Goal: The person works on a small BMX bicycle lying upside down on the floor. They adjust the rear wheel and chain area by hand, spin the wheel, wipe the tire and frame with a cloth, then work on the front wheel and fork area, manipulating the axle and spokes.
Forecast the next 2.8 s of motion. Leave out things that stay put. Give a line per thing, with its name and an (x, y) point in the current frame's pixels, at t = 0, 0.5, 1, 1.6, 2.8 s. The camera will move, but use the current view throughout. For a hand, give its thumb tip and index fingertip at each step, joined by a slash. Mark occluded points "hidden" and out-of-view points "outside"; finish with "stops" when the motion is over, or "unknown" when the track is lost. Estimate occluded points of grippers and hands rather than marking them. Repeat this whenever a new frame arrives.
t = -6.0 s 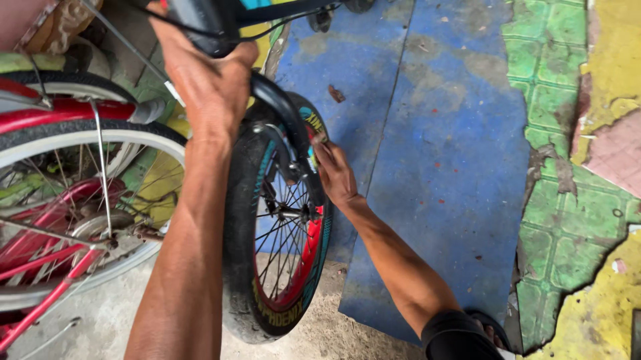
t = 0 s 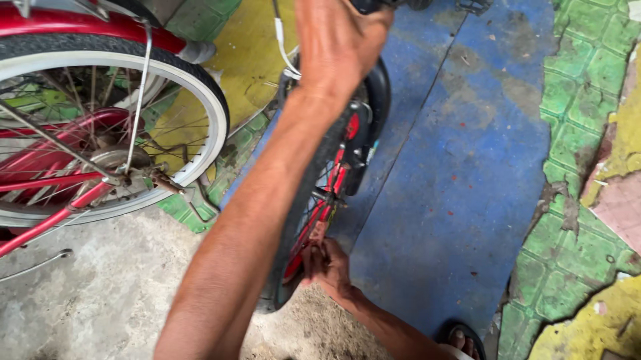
black BMX bicycle with red rims: (356, 115) (348, 109) (341, 103) stops
pink cloth: (317, 238) (338, 199) (326, 219) (315, 235) (323, 214)
right hand: (311, 240)/(309, 245) (324, 186)/(328, 163) (324, 216)/(327, 230) (312, 232)/(310, 244) (316, 207)/(315, 215)

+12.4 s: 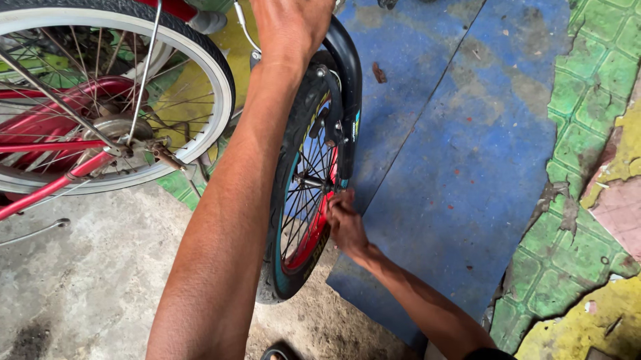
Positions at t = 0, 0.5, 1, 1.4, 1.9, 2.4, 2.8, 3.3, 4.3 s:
black BMX bicycle with red rims: hidden hidden hidden (336, 81) (355, 73) (368, 66) (360, 54) (353, 60) (391, 81)
pink cloth: (332, 205) (307, 275) (313, 264) (383, 80) (348, 44) (365, 45) (324, 112) (278, 280) (282, 167)
right hand: (333, 213)/(328, 215) (305, 263)/(304, 271) (310, 252)/(306, 251) (390, 85)/(385, 61) (351, 17)/outside (390, 13)/(399, 1) (356, 5)/outside outside outside

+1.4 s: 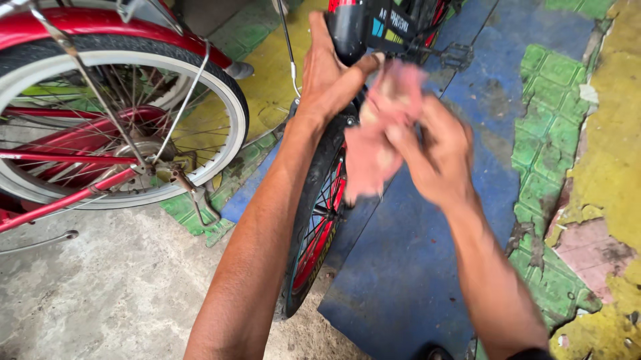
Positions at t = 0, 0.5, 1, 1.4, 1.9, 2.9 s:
black BMX bicycle with red rims: (340, 125) (357, 120) (366, 115) (361, 106) (355, 110) (383, 128)
pink cloth: (381, 125) (353, 98) (365, 99) (334, 146) (281, 293) (284, 196)
left hand: (371, 56)/(330, 11) (359, 21)/(348, 20) (365, 33)/(358, 11) (304, 98)/(318, 96) (341, 242)/(321, 255) (260, 187)/(268, 178)
right hand: (386, 129)/(383, 112) (356, 80)/(358, 66) (384, 79)/(391, 71) (361, 72)/(373, 68) (359, 43)/(405, 28) (384, 50)/(430, 16)

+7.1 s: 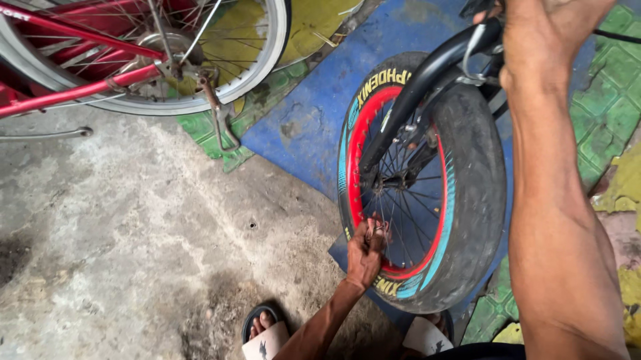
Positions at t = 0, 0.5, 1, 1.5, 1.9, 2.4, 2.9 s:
black BMX bicycle with red rims: hidden (455, 68) (457, 70) (461, 71) (453, 64) (454, 60) (467, 51)
pink cloth: (377, 231) (377, 205) (313, 137) (332, 149) (327, 181) (322, 163) (349, 110)
left hand: (380, 226)/(383, 227) (380, 200)/(388, 207) (312, 136)/(321, 132) (339, 163)/(347, 141) (334, 185)/(341, 180) (317, 159)/(325, 158) (347, 125)/(357, 103)

